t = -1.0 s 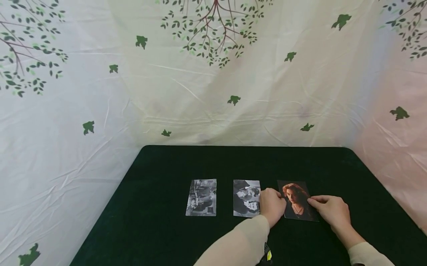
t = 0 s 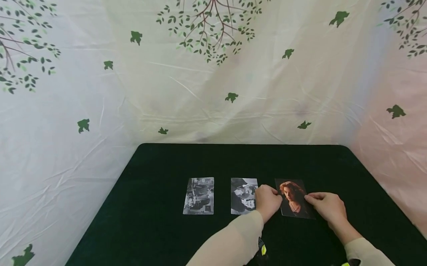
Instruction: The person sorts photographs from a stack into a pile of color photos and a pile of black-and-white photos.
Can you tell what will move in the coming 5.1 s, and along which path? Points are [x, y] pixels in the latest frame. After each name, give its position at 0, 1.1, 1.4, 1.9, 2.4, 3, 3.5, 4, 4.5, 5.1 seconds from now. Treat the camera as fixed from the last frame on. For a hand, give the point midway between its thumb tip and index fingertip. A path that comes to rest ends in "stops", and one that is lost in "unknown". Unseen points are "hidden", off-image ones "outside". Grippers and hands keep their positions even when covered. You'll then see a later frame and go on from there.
black-and-white photo of two people in hats: [244, 196] [244, 196] [245, 189] [246, 191] [245, 194] [245, 195] [245, 193] [244, 190] [240, 187] [222, 188]
left hand: [280, 194] [234, 185] [234, 186] [237, 192] [237, 196] [235, 195] [234, 193] [231, 188] [228, 182] [211, 184]
right hand: [308, 196] [262, 191] [256, 191] [256, 194] [256, 198] [256, 196] [256, 191] [257, 187] [255, 188] [236, 189]

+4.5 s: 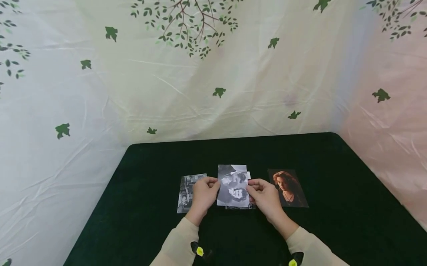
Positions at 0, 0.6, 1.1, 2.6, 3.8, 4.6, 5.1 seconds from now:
black-and-white photo of two people in hats: [233, 185] [214, 188] [197, 190] [194, 194] stops
left hand: [220, 181] [202, 184] [186, 188] [183, 193] [187, 187] [227, 187] [229, 189]
right hand: [247, 185] [228, 188] [210, 191] [206, 191] [218, 187] [252, 187] [251, 188]

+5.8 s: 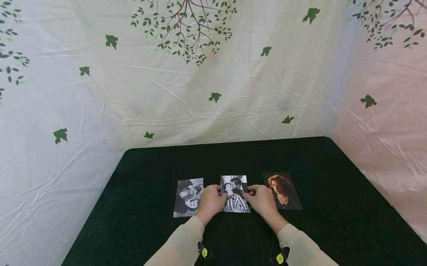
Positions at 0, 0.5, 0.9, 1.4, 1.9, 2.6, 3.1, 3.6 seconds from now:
black-and-white photo of a couple with striped clothing: [235, 194] [235, 193] [233, 193] [221, 192] [204, 194] [189, 195] [189, 196] [190, 200]
left hand: [225, 190] [223, 188] [221, 187] [209, 187] [192, 188] [178, 191] [177, 193] [179, 197]
right hand: [246, 191] [246, 189] [246, 188] [235, 188] [218, 189] [202, 191] [201, 193] [203, 196]

